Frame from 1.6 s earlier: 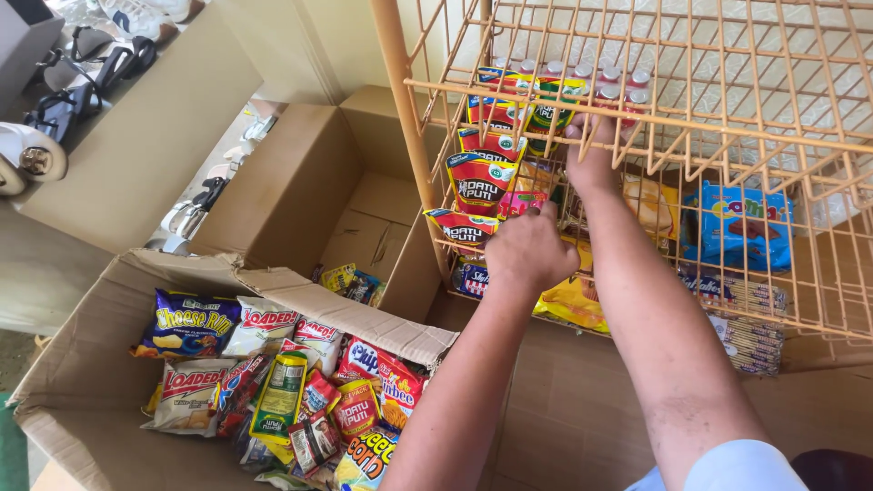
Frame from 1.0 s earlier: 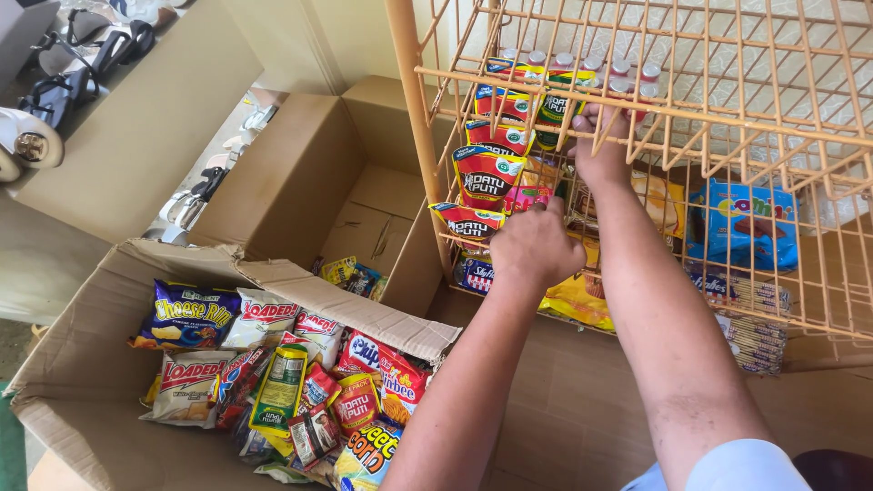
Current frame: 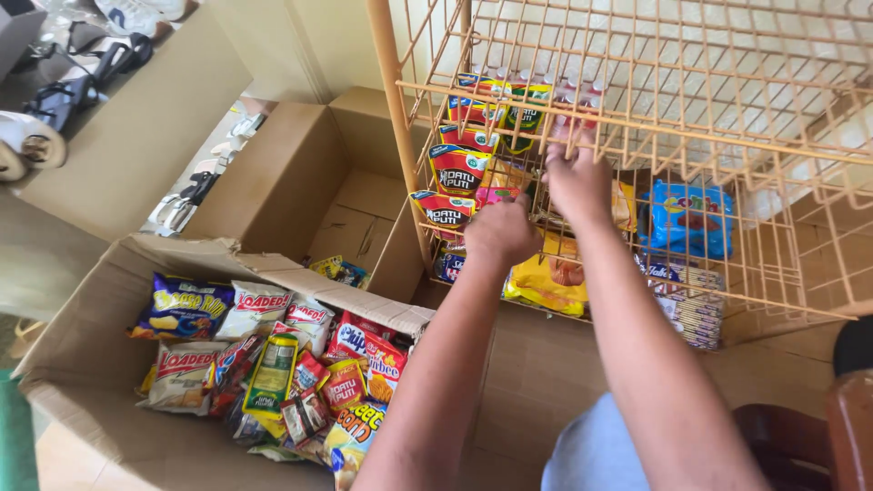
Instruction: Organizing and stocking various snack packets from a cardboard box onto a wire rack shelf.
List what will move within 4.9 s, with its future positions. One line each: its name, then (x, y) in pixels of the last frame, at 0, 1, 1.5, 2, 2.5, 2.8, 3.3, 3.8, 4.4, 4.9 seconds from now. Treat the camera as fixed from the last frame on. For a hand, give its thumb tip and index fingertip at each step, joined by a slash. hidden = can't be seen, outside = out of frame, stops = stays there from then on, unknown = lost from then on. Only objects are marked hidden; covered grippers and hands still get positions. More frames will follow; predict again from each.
green Datu Puti vinegar pouch: (271, 374) (271, 374) (271, 374) (271, 374) (269, 395) (288, 341) (310, 355) (318, 356) (295, 343) (292, 352)
left hand: (525, 230)/(517, 214) (266, 447)/(267, 419) (188, 429)/(196, 411) (237, 391)/(244, 380) (233, 375)/(241, 364) (216, 376)/(238, 354) (238, 347)/(243, 351) (238, 349)/(238, 359) (205, 329)/(214, 346) (198, 332)/(215, 342)
right hand: (550, 150)/(554, 141) (303, 352)/(298, 344) (280, 396)/(283, 391) (260, 387)/(245, 392) (262, 376)/(240, 378) (267, 366)/(273, 352) (283, 373)/(278, 359) (283, 400)/(280, 370) (280, 406)/(271, 365) (277, 421)/(266, 388)

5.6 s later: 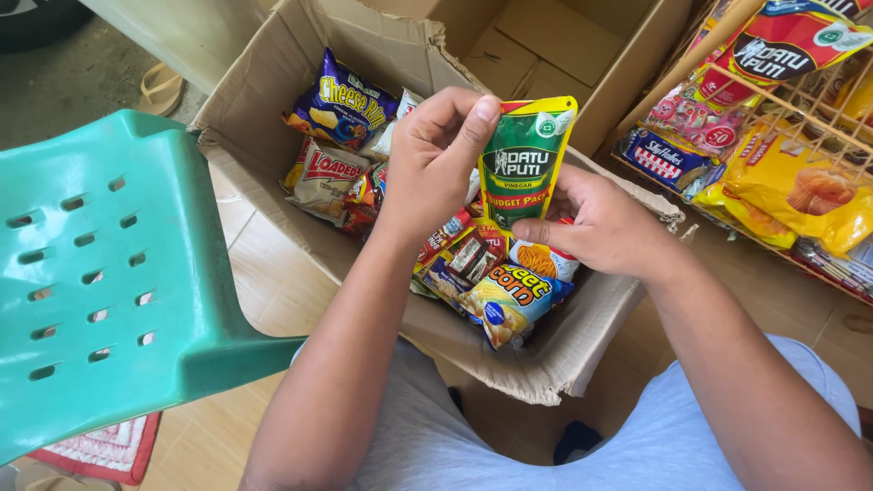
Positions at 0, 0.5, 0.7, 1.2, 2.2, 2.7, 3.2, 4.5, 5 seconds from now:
green Datu Puti vinegar pouch: (522, 164) (501, 150) (529, 163) (635, 148) outside outside outside outside outside
left hand: (491, 108)/(500, 125) (456, 93)/(464, 117) (500, 109)/(508, 123) (596, 214)/(583, 167) (872, 199)/(869, 130) (857, 195)/(822, 121) stops
right hand: (516, 233)/(510, 186) (511, 225)/(496, 185) (536, 195)/(531, 163) (652, 169)/(641, 115) outside outside outside outside outside

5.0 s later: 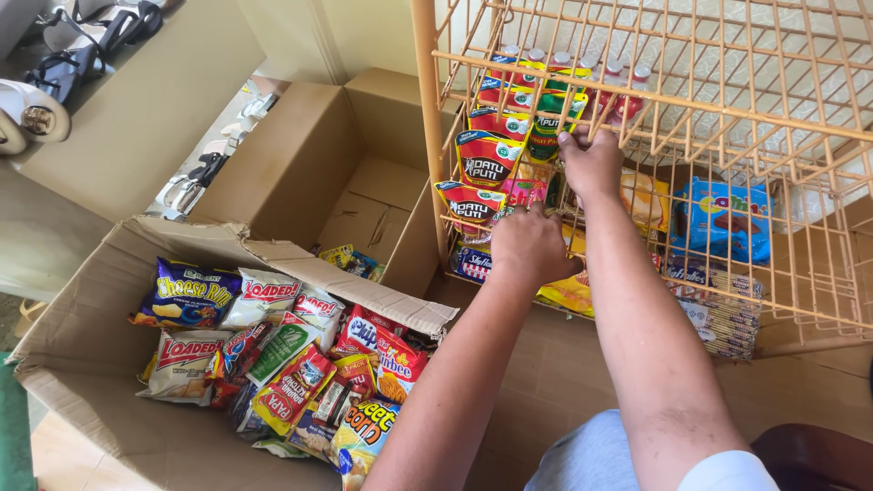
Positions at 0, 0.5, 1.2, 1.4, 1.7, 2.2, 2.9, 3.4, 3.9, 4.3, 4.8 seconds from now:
red Papa banana ketchup pouch: (295, 389) (295, 389) (295, 389) (295, 389) (295, 389) (295, 389) (295, 389) (295, 389) (295, 389) (300, 364) (293, 353)
left hand: (583, 267)/(546, 225) (584, 264)/(547, 223) (585, 267)/(545, 228) (584, 268)/(546, 229) (585, 265)/(545, 230) (576, 263)/(552, 214) (253, 369)/(256, 347) (278, 358)/(279, 346) (281, 362)/(289, 358) (278, 364)/(285, 359) (283, 364)/(294, 346)
right hand: (563, 135)/(570, 131) (553, 143)/(574, 130) (536, 167)/(541, 155) (537, 165)/(540, 155) (539, 166)/(541, 156) (547, 197)/(551, 187) (276, 380)/(278, 371) (306, 328)/(297, 321) (302, 347)/(295, 319) (309, 345)/(291, 318) (311, 335)/(299, 333)

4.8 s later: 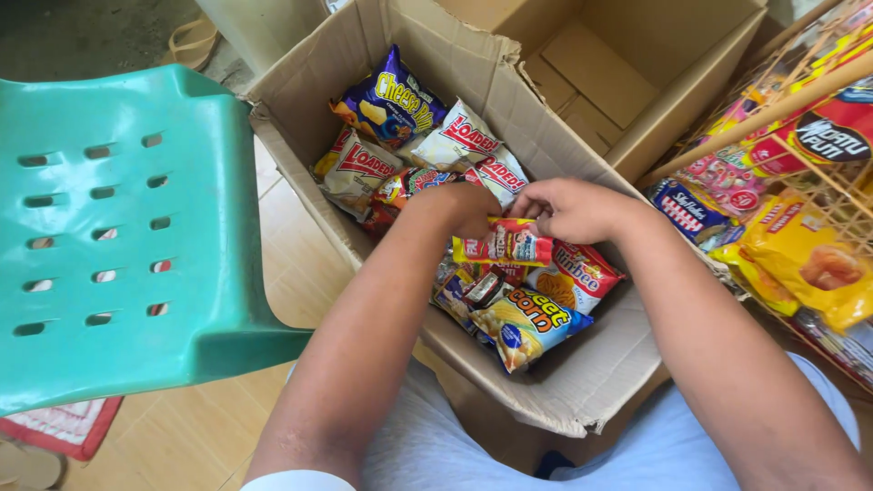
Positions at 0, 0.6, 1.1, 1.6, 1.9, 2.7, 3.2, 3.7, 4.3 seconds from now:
white and green Silver Swan pouch: (464, 212) (464, 212) (464, 212) (464, 212) (464, 212) (464, 212) (527, 156) (513, 184) (515, 146)
red Papa banana ketchup pouch: (502, 244) (513, 201) (516, 200) (515, 186) (526, 173) (511, 239) (503, 264) stops
left hand: (478, 248)/(487, 233) (528, 151)/(512, 146) (525, 151)/(501, 153) (523, 127)/(492, 128) (480, 110)/(469, 127) (465, 250)/(456, 227) (491, 169)/(501, 147) (496, 135)/(472, 115) (480, 101)/(490, 125)
right hand: (532, 236)/(513, 226) (533, 225)/(523, 197) (517, 238)/(505, 206) (509, 234)/(503, 201) (510, 207)/(512, 186) (515, 246)/(523, 232) (513, 154)/(503, 186) (508, 165)/(491, 141) (499, 224)/(491, 169)

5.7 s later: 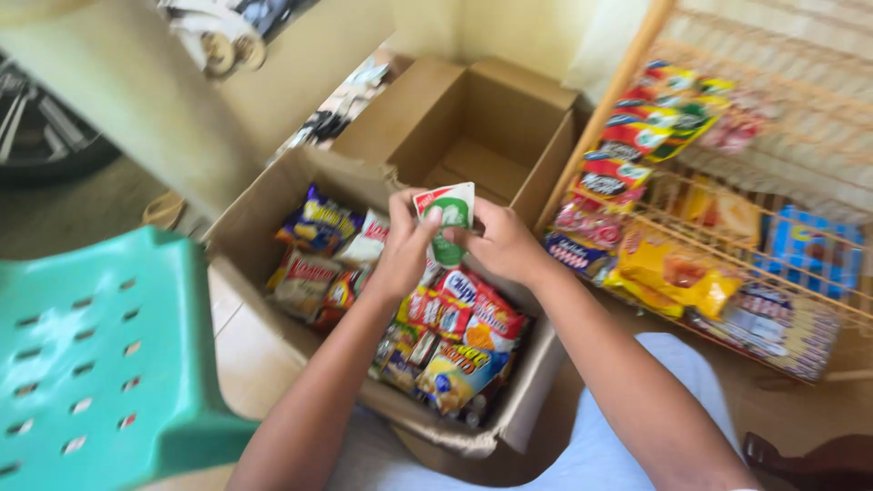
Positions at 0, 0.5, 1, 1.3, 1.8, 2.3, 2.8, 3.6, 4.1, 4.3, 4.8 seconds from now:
white and green Silver Swan pouch: (447, 222) (690, 236) (698, 159) (680, 158) (676, 155) (672, 155) (673, 156) (671, 145) stops
left hand: (433, 210)/(426, 196) (637, 241)/(642, 227) (692, 264)/(665, 230) (689, 264)/(660, 234) (687, 262)/(658, 236) (684, 259)/(656, 235) (683, 260)/(657, 232) (670, 254)/(657, 226) (515, 269)/(535, 259) (412, 281)/(416, 271) (402, 305)/(402, 299)
right hand: (444, 233)/(448, 206) (657, 258)/(669, 224) (681, 175)/(698, 163) (667, 173)/(681, 155) (667, 168)/(683, 160) (666, 167)/(681, 161) (666, 167)/(680, 164) (691, 182)/(704, 172) (608, 253)/(599, 240) (487, 292)/(477, 282) (439, 291)/(437, 279)

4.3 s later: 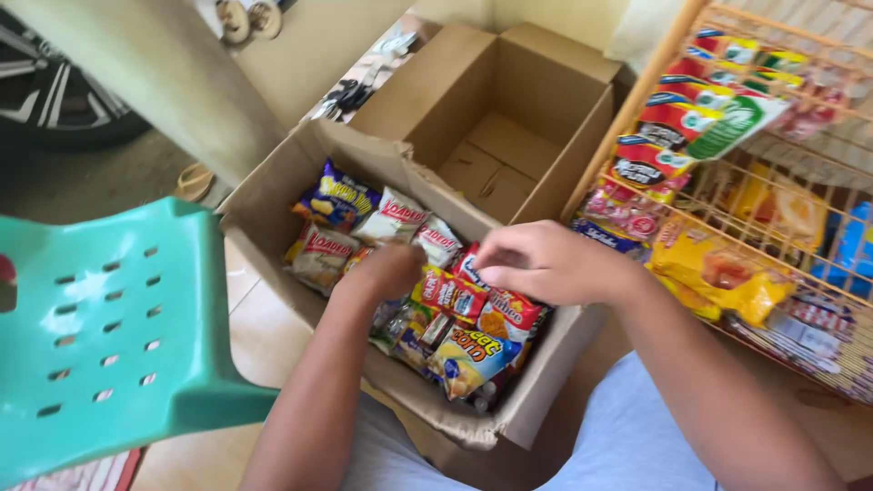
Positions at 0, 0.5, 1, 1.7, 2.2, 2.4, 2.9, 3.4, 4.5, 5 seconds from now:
red Papa banana ketchup pouch: (452, 295) (452, 295) (429, 278) (451, 293) (465, 266) (467, 248) (460, 250) (449, 240) (461, 237) (452, 237)
red Datu Puti soy sauce pouch: hidden hidden hidden hidden (450, 283) (450, 283) (450, 283) hidden (412, 252) (398, 256)
left hand: (419, 262)/(423, 251) (411, 286)/(412, 280) (410, 291)/(415, 285) (407, 302)/(408, 295) (426, 285)/(413, 273) (422, 282)/(408, 269) (444, 280)/(442, 274) (438, 274)/(437, 263) (450, 208)/(450, 219) (449, 216)/(440, 226)
right hand: (489, 279)/(480, 267) (451, 273)/(451, 259) (440, 281)/(442, 264) (434, 287)/(433, 274) (472, 266)/(466, 247) (473, 250)/(470, 238) (458, 226)/(456, 236) (462, 204)/(446, 226) (464, 206)/(450, 215) (464, 276)/(459, 259)

